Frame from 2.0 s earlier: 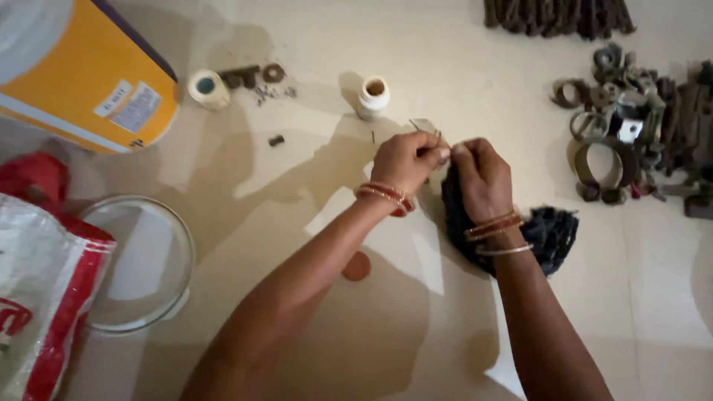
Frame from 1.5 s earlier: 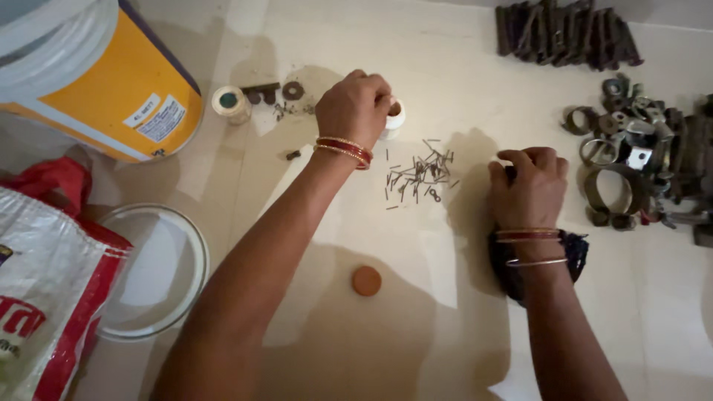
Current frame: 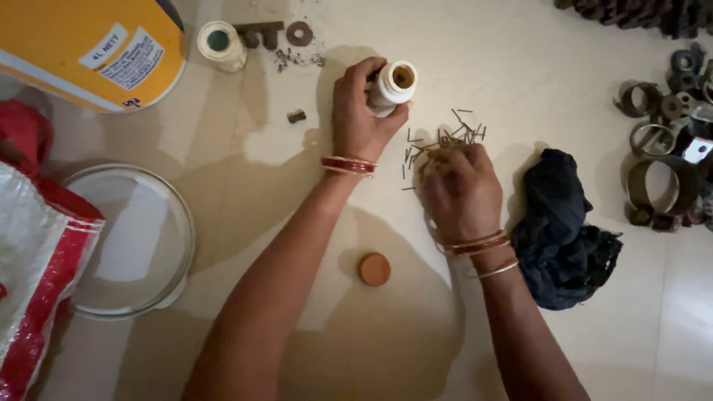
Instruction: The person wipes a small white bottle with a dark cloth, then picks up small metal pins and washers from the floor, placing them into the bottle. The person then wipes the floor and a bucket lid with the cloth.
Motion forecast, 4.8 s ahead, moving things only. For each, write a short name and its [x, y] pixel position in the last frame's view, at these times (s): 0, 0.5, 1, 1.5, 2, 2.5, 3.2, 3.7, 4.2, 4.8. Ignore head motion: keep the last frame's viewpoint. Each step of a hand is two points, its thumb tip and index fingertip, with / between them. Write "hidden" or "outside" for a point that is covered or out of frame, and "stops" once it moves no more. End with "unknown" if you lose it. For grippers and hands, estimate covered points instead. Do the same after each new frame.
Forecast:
small white plastic bottle: [392, 86] [387, 125] [385, 126] [385, 121] [384, 125] [375, 126] [380, 127] [380, 128] [374, 129] [381, 126]
bunch of small metal pins: [443, 140] [418, 159] [441, 155] [435, 162] [369, 219] [369, 219] [417, 170] [416, 169] [423, 165] [431, 160]
left hand: [408, 104]/[382, 63] [397, 142]/[388, 99] [395, 139]/[385, 100] [400, 134]/[372, 101] [393, 140]/[382, 98] stops
right hand: [434, 167]/[436, 159] [431, 140]/[435, 142] [481, 140]/[494, 134] [464, 148]/[468, 149] [474, 125]/[476, 129] [403, 113]/[407, 105] [447, 142]/[456, 145] [426, 97]/[435, 101] [401, 113]/[405, 111] [449, 159]/[457, 155]

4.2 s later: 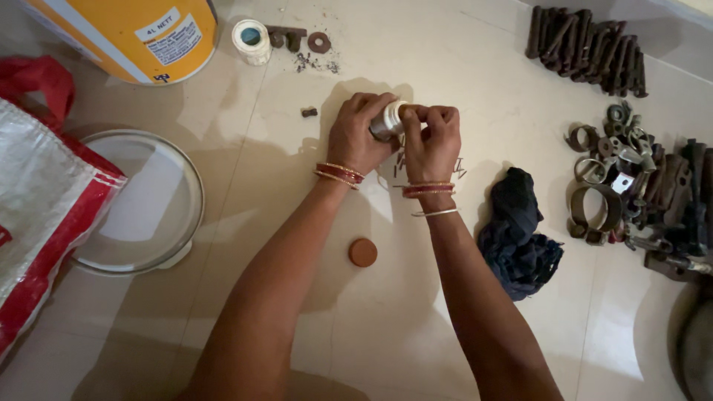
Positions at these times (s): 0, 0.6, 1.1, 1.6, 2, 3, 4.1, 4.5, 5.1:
small white plastic bottle: [389, 120] [394, 118] [394, 119] [393, 119] [393, 120] [395, 117] [396, 139] stops
bunch of small metal pins: [418, 162] [423, 160] [423, 159] [415, 162] [415, 162] [415, 162] [437, 152] [412, 163] [423, 156]
small metal pin: hidden [428, 72] [428, 72] [428, 72] [428, 72] [415, 106] hidden hidden hidden
left hand: [394, 137]/[391, 97] [395, 136]/[394, 97] [395, 136]/[393, 97] [396, 138]/[394, 97] [395, 141]/[392, 99] [396, 136]/[395, 94] [397, 160]/[403, 123] stops
right hand: [408, 113]/[410, 112] [438, 160]/[445, 158] [445, 153]/[449, 156] [425, 114]/[429, 115] [426, 99]/[426, 95] [422, 114]/[421, 107] [438, 168]/[440, 171] [426, 135]/[428, 136] [439, 148]/[446, 151]

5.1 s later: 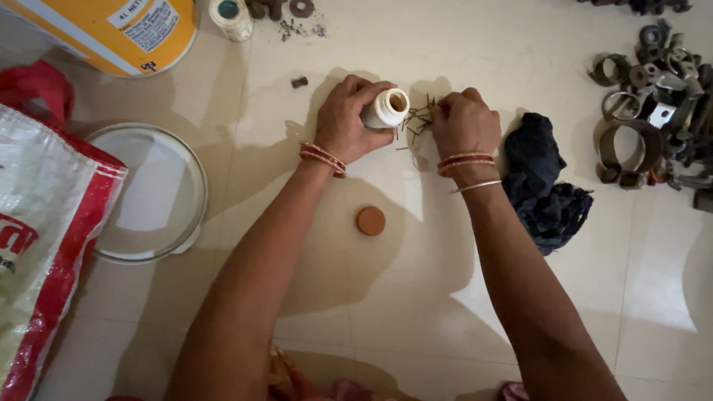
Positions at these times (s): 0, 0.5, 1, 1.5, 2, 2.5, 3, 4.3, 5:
right hand: [435, 108]/[443, 110] [446, 98]/[450, 104] [398, 94]/[403, 97] [462, 116]/[469, 115] [447, 122]/[457, 122] [445, 119]/[453, 124] [438, 108]/[446, 112] [425, 118]/[444, 105] [429, 105]/[435, 107]

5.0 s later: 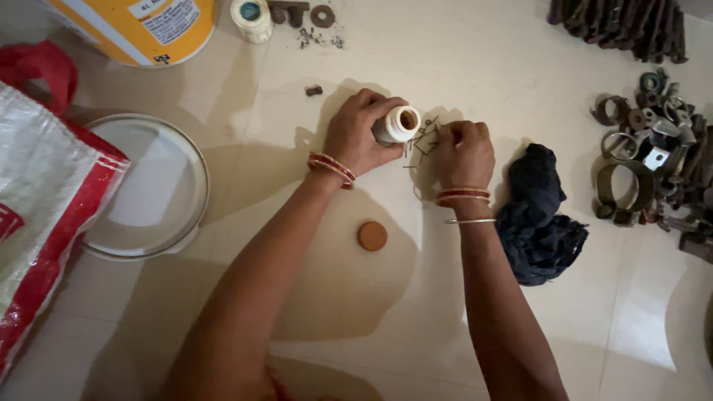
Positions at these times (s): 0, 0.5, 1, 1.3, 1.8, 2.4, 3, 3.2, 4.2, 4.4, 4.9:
small white plastic bottle: [398, 125] [391, 128] [392, 125] [396, 126] [395, 126] [394, 127] [367, 98] [348, 89] [382, 124] [385, 121] [388, 114]
bunch of small metal pins: [426, 140] [425, 141] [424, 142] [423, 142] [421, 143] [402, 151] [402, 151] [402, 151] [402, 151] [402, 151] [412, 144]
left hand: [400, 144]/[403, 105] [400, 148]/[402, 105] [397, 147]/[401, 106] [400, 146]/[402, 105] [399, 148]/[400, 104] [400, 149]/[401, 105] [390, 117]/[371, 73] [374, 99]/[339, 60] [391, 139]/[397, 87] [391, 139]/[391, 83] [395, 130]/[377, 93]
right hand: [443, 126]/[449, 129] [410, 110]/[412, 113] [412, 125]/[415, 121] [441, 128]/[453, 122] [432, 133]/[438, 136] [423, 123]/[429, 124] [417, 110]/[416, 106] [392, 131]/[390, 125] [400, 109]/[406, 110] [404, 111]/[410, 113] [429, 130]/[438, 128]

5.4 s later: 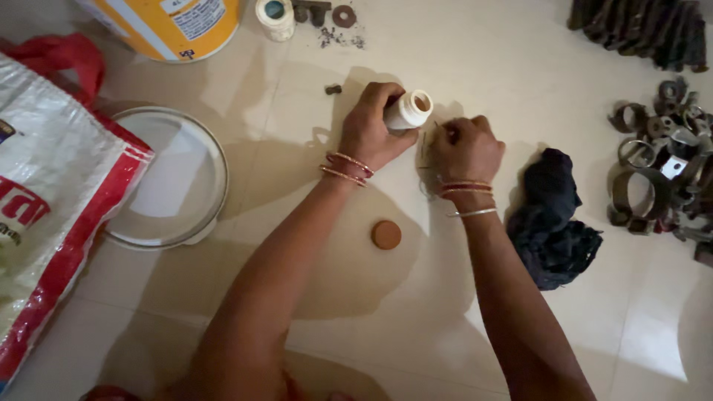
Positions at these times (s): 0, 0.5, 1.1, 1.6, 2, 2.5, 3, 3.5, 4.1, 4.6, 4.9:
bunch of small metal pins: [430, 143] [440, 143] [439, 139] [443, 141] [441, 143] [438, 138] [436, 148] [436, 148] [436, 148] [440, 144] [443, 153]
right hand: [443, 127]/[449, 128] [452, 147]/[458, 140] [444, 139]/[452, 139] [453, 143]/[458, 131] [447, 143]/[452, 140] [451, 140]/[459, 139] [448, 92]/[447, 94] [424, 98]/[427, 102] [479, 114]/[482, 111] [456, 126]/[460, 129] [450, 106]/[455, 109]

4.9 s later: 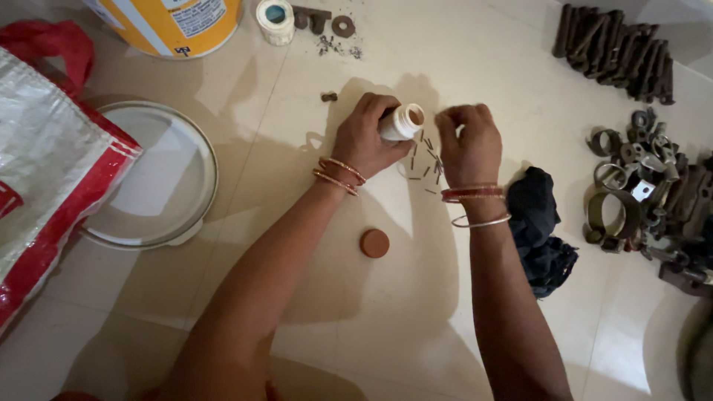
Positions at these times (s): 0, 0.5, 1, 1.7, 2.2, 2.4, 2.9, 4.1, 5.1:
right hand: [441, 119]/[446, 122] [470, 159]/[476, 157] [448, 163]/[453, 161] [452, 156]/[459, 159] [426, 122]/[440, 124] [433, 114]/[433, 108] [426, 135]/[436, 136] [457, 162]/[467, 153] [443, 161]/[448, 162]

